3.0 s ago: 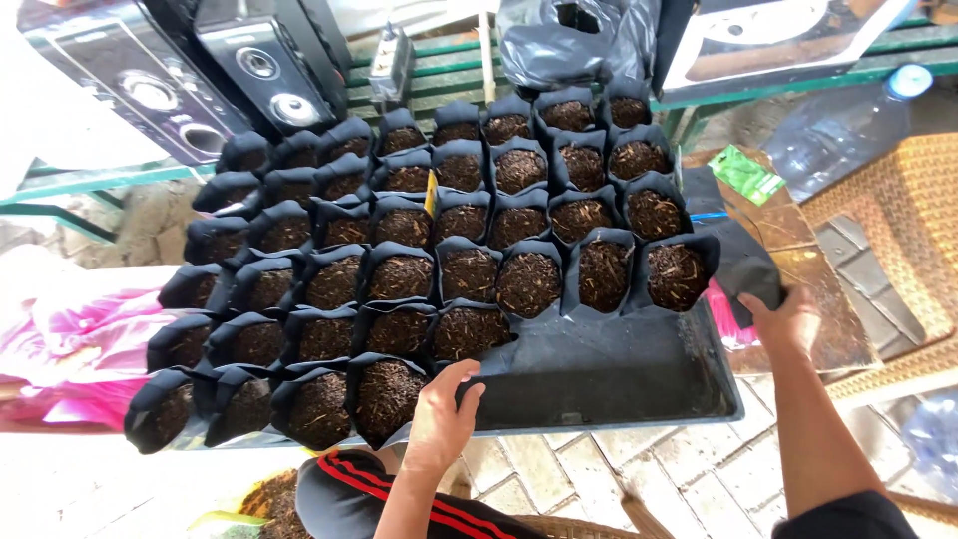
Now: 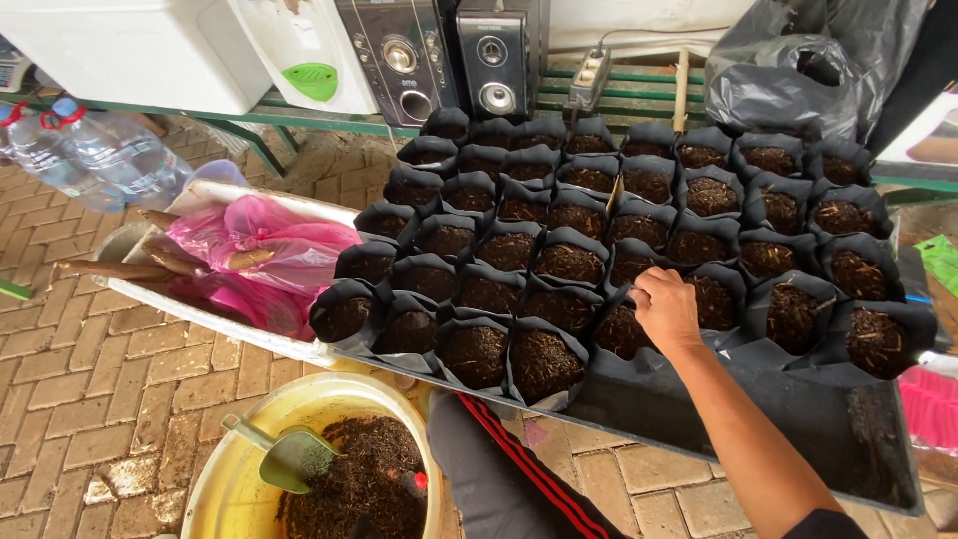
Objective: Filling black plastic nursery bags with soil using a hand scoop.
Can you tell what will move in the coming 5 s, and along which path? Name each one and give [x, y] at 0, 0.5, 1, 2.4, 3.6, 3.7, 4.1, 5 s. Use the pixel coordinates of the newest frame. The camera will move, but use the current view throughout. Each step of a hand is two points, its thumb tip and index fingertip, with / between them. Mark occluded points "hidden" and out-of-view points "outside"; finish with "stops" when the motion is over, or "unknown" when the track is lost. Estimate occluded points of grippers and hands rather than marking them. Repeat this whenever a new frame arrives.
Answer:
black plastic nursery bag: hidden hidden [350, 536] outside [276, 502] [279, 497] [293, 490] [321, 486]
right hand: [637, 290]/[643, 291] [653, 212]/[654, 206] [639, 232]/[635, 230] outside [292, 461]/[297, 453] [299, 453]/[305, 445] [314, 455]/[318, 445] [360, 500]/[366, 486]

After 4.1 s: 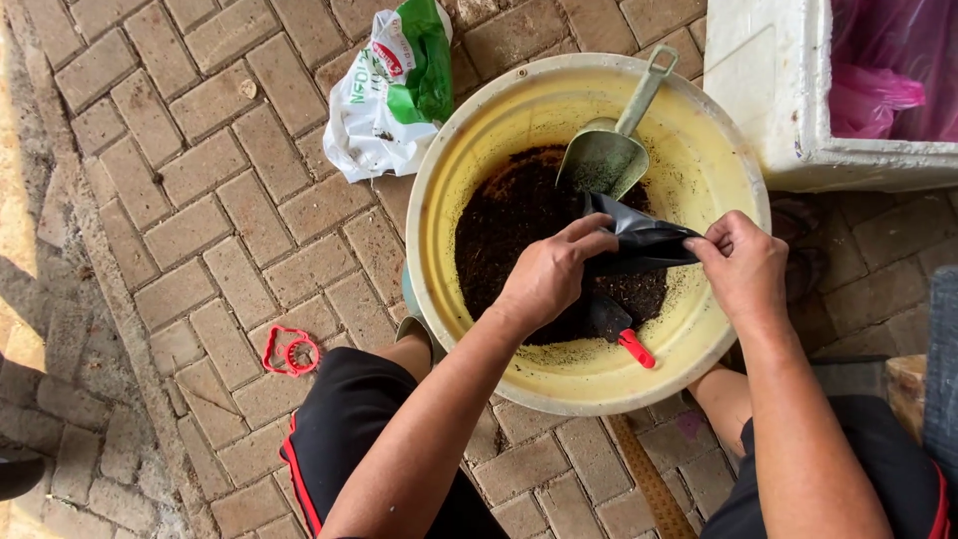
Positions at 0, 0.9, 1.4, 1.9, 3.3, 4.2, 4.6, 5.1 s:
black plastic nursery bag: [641, 240] [634, 255] [652, 262] [640, 282] [600, 274] [584, 223] [609, 223] [634, 215]
left hand: [573, 253]/[612, 248] [604, 289]/[644, 262] [588, 286]/[630, 236] [594, 297]/[603, 288] [578, 203]/[556, 195] [530, 205]/[550, 221] [545, 212]/[555, 222] [572, 223]/[576, 220]
right hand: [686, 240]/[707, 243] [614, 296]/[625, 290] [614, 299]/[613, 294] [602, 326]/[598, 316] [587, 295]/[575, 266] [604, 268]/[623, 259] [614, 257]/[631, 250] [660, 225]/[673, 214]

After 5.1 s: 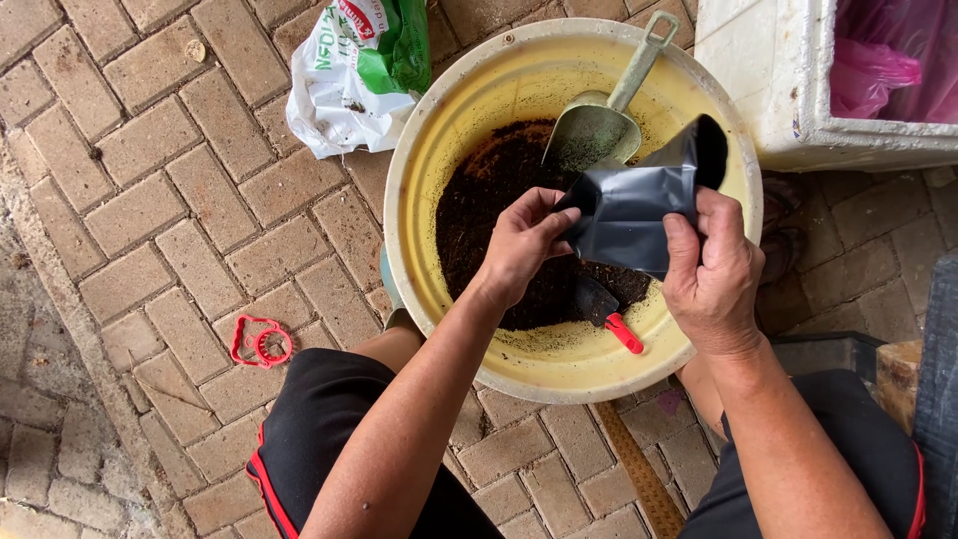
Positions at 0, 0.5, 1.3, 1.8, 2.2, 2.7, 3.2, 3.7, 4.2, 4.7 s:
black plastic nursery bag: [641, 202] [604, 190] [634, 226] [648, 268] [627, 236] [538, 159] [556, 154] [532, 151] [547, 152] [502, 191]
left hand: [570, 209]/[574, 205] [543, 204]/[546, 202] [557, 225]/[556, 221] [579, 208]/[587, 217] [552, 188]/[560, 202] [458, 128]/[468, 99] [467, 126]/[472, 125] [438, 122]/[442, 121] [451, 112]/[456, 112] [435, 141]/[437, 147]
right hand: [672, 215]/[686, 203] [639, 205]/[680, 190] [635, 263]/[632, 215] [665, 239]/[662, 198] [710, 223]/[715, 189] [590, 324]/[612, 339] [599, 291]/[607, 291] [576, 270]/[580, 252] [553, 292]/[557, 277] [539, 298]/[540, 283]

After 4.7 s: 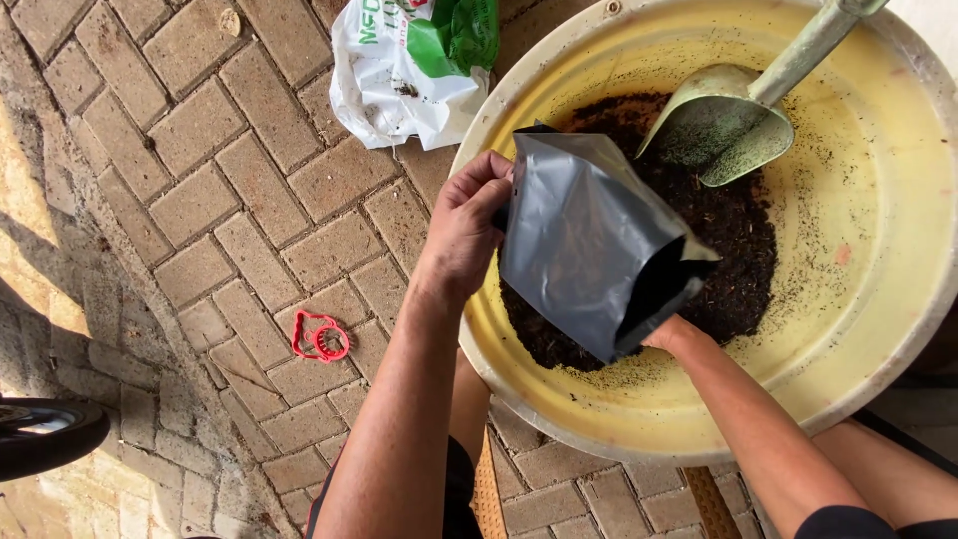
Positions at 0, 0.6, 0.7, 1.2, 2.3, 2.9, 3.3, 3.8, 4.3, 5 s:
black plastic nursery bag: [596, 243] [578, 204] [585, 202] [654, 224] [731, 244] [680, 241] [655, 160] [658, 134] [607, 181] [650, 215]
black trowel with red handle: hidden [730, 367] [788, 380] [857, 361] [865, 340] outside [695, 262] [666, 303] [639, 339] [933, 340]
left hand: [509, 172]/[512, 182] [507, 164]/[505, 175] [511, 162]/[509, 173] [569, 175]/[565, 188] [623, 214]/[654, 193] [581, 175]/[642, 196] [504, 123]/[564, 125] [501, 116]/[552, 120] [497, 133]/[544, 140] [568, 167]/[589, 155]
right hand: [618, 312]/[619, 290] [751, 360]/[750, 340] [807, 369]/[793, 344] [930, 358]/[837, 331] [836, 293]/[825, 312] outside [709, 263]/[715, 254] [605, 270]/[592, 239] [654, 332]/[641, 314] outside/[912, 323]

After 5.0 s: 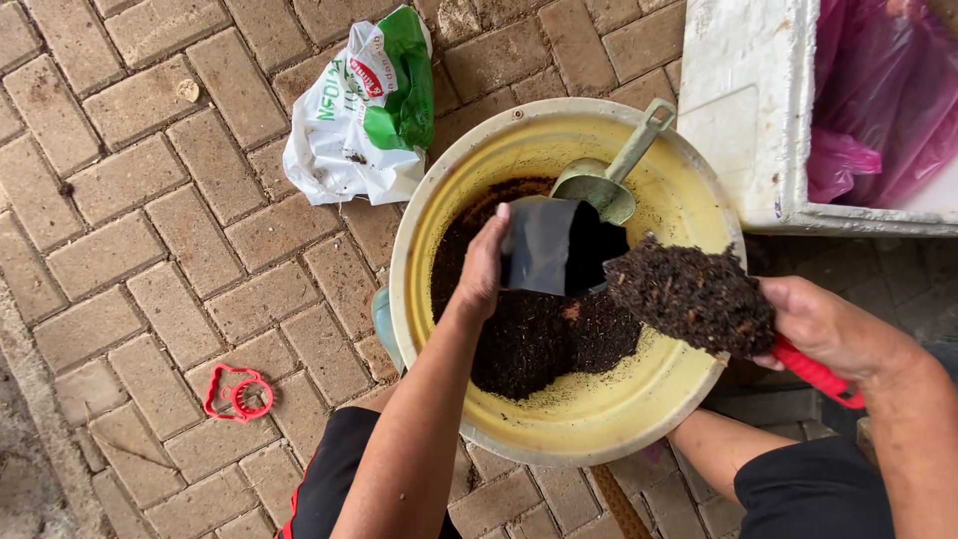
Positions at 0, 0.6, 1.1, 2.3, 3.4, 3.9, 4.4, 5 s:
black plastic nursery bag: [557, 247] [598, 262] [582, 271] [550, 217] [534, 239] [603, 277] [595, 264] [603, 238]
black trowel with red handle: [733, 323] [690, 308] [678, 289] [520, 379] [704, 363] [722, 301] [713, 280] hidden
left hand: [500, 208]/[510, 208] [527, 217]/[562, 229] [507, 215]/[563, 236] [458, 193]/[487, 189] [468, 200]/[495, 210] [554, 227]/[582, 246] [527, 222]/[567, 245] [518, 201]/[555, 207]
right hand: [766, 316]/[721, 312] [692, 287]/[669, 284] [718, 323]/[720, 320] [541, 357]/[535, 344] [711, 340]/[690, 334] [726, 282]/[700, 293] [761, 302]/[758, 311] [600, 370]/[602, 377]

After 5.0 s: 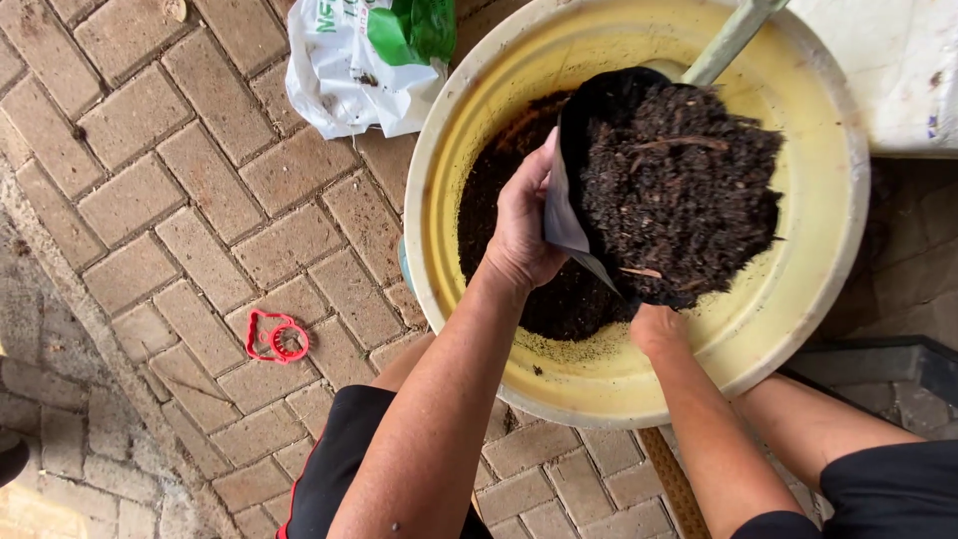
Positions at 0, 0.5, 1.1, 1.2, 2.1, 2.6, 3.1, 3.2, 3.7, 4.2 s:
black plastic nursery bag: [659, 187] [680, 178] [699, 172] [699, 173] [651, 216] [632, 292] [657, 362] [673, 351] stops
black trowel with red handle: hidden hidden [642, 310] [635, 307] [635, 310] [654, 339] [679, 468] [679, 468] hidden hidden
left hand: [545, 138]/[595, 144] [559, 131]/[610, 150] [570, 123]/[619, 147] [577, 120]/[620, 147] [556, 156]/[604, 166] [530, 240]/[594, 231] [544, 313]/[606, 293] [560, 314]/[624, 303] [559, 305]/[628, 283] [559, 312]/[625, 279]
right hand: [646, 324]/[647, 331] [651, 328]/[650, 310] [660, 345]/[657, 318] [658, 341]/[653, 311] [638, 333]/[659, 315] [670, 321]/[674, 305] [779, 381]/[750, 368] [794, 362]/[769, 353] [811, 337]/[778, 320] [800, 338]/[770, 323]

